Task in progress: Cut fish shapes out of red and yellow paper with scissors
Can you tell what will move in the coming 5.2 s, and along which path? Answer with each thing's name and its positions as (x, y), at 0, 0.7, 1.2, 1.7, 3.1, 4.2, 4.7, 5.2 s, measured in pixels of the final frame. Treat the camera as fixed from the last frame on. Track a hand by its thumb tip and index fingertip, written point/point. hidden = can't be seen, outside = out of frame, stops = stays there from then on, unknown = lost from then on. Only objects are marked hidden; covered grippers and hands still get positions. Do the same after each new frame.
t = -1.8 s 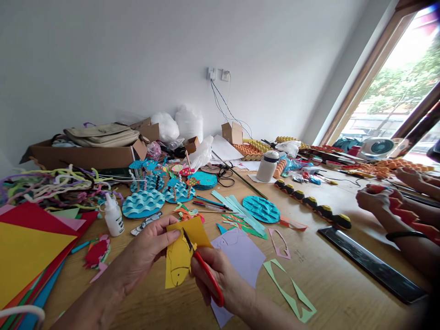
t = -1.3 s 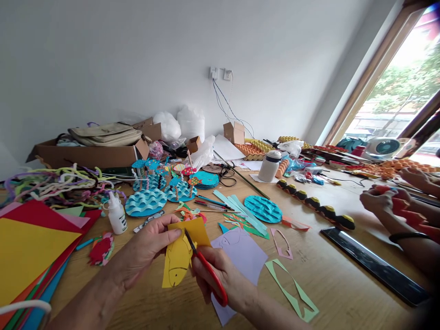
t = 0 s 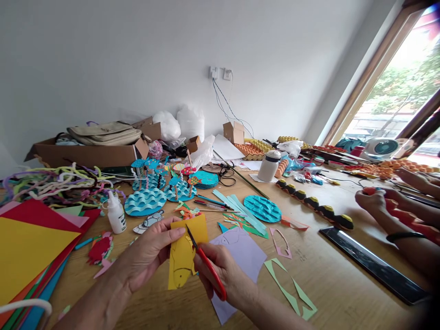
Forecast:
red-handled scissors: (204, 259) (204, 262) (203, 263) (202, 264) (218, 238) (218, 237) (221, 244) (200, 263)
yellow paper with fish drawing: (184, 253) (178, 258) (176, 259) (177, 254) (189, 242) (187, 229) (175, 227) (166, 222)
left hand: (190, 229)/(186, 225) (188, 231)/(185, 231) (187, 233)/(185, 233) (184, 231)/(186, 232) (185, 235)/(185, 229) (197, 231)/(197, 233) (192, 228)/(188, 233) (185, 222)/(182, 227)
right hand: (188, 255)/(201, 272) (187, 254)/(196, 275) (188, 255)/(200, 277) (185, 258)/(196, 278) (205, 240)/(210, 235) (201, 241)/(209, 238) (206, 238)/(208, 249) (191, 259)/(196, 276)

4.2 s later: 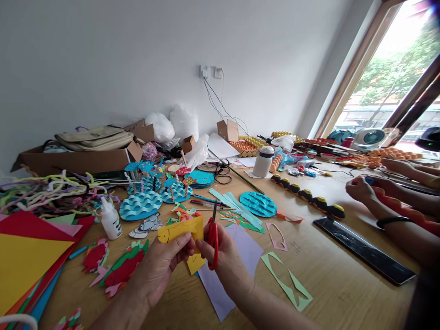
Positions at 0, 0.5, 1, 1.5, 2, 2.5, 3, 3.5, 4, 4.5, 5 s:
red-handled scissors: (213, 236) (216, 243) (197, 263) stops
yellow paper with fish drawing: (181, 230) (170, 229) (161, 225) stops
left hand: (191, 232)/(192, 234) (187, 228)/(183, 234) (179, 223)/(177, 229) (182, 225)/(182, 224) (181, 224)/(183, 225) (182, 224)/(184, 225) (182, 224)/(184, 225) (180, 224)/(183, 227) (179, 226)/(182, 228) stops
right hand: (197, 241)/(205, 238) (201, 238)/(204, 248) (187, 260)/(193, 277) (187, 256)/(192, 274) (186, 256)/(196, 274) (190, 256)/(196, 273) (189, 257)/(195, 273) stops

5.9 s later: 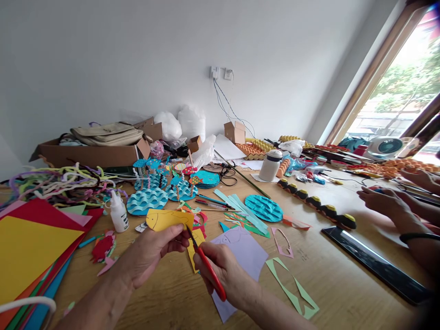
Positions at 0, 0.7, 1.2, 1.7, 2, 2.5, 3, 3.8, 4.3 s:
yellow paper with fish drawing: (170, 219) (170, 219) (168, 219) (173, 228) (173, 232) (174, 232) (178, 234) (177, 244) (178, 244)
left hand: (186, 224)/(190, 227) (185, 225)/(190, 225) (184, 226)/(188, 227) (164, 214)/(171, 212) (171, 233)/(176, 227) (182, 223)/(182, 230) (185, 222)/(187, 220) stops
right hand: (193, 257)/(200, 272) (194, 257)/(202, 272) (191, 258)/(206, 273) (193, 252)/(207, 267) (192, 257)/(206, 270) (192, 259)/(200, 273) (191, 248)/(198, 270) (195, 248)/(197, 273) (196, 249)/(197, 273)

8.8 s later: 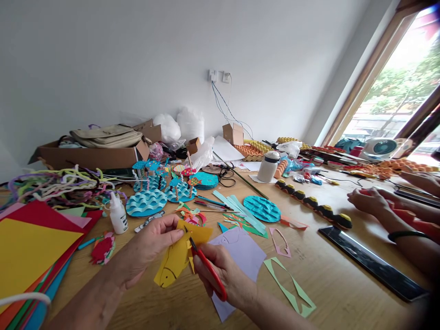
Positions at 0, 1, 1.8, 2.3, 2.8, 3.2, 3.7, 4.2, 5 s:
red-handled scissors: (206, 263) (207, 262) (206, 262) (206, 261) (206, 263) (205, 265) (206, 264) (204, 265) (209, 247)
yellow paper with fish drawing: (177, 255) (179, 250) (180, 250) (180, 251) (175, 252) (170, 252) (172, 253) (169, 254) (183, 230)
left hand: (191, 231)/(189, 234) (192, 226)/(190, 230) (191, 224)/(188, 226) (192, 224)/(188, 229) (188, 228)/(186, 231) (186, 229)/(183, 235) (187, 231)/(187, 236) (184, 232)/(185, 232) (184, 221)/(181, 223)
right hand: (190, 255)/(201, 274) (189, 254)/(198, 271) (190, 250)/(197, 271) (188, 250)/(197, 271) (188, 255)/(201, 273) (187, 258)/(199, 276) (190, 260)/(199, 274) (187, 263)/(198, 275) (194, 239)/(201, 259)

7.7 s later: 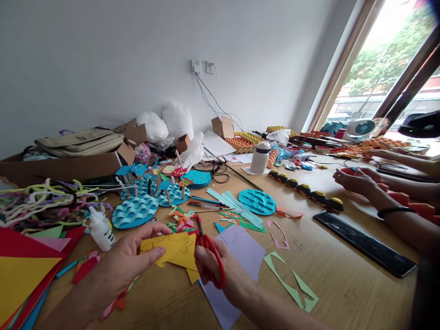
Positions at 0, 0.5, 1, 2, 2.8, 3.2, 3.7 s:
red-handled scissors: (210, 249) (220, 237) (201, 233) (162, 205) (145, 210) (143, 231) (143, 228)
yellow paper with fish drawing: (172, 249) (184, 247) (167, 241) (107, 207) (94, 206) (88, 206) (96, 206)
left hand: (169, 243)/(171, 232) (181, 231)/(182, 224) (180, 235)/(182, 233) (138, 204)/(137, 205) unknown
right hand: (195, 246)/(197, 261) (199, 246)/(207, 237) (179, 243)/(190, 235) (136, 213)/(149, 207) (125, 205)/(138, 217) (123, 231)/(137, 241) (121, 215)/(144, 239)

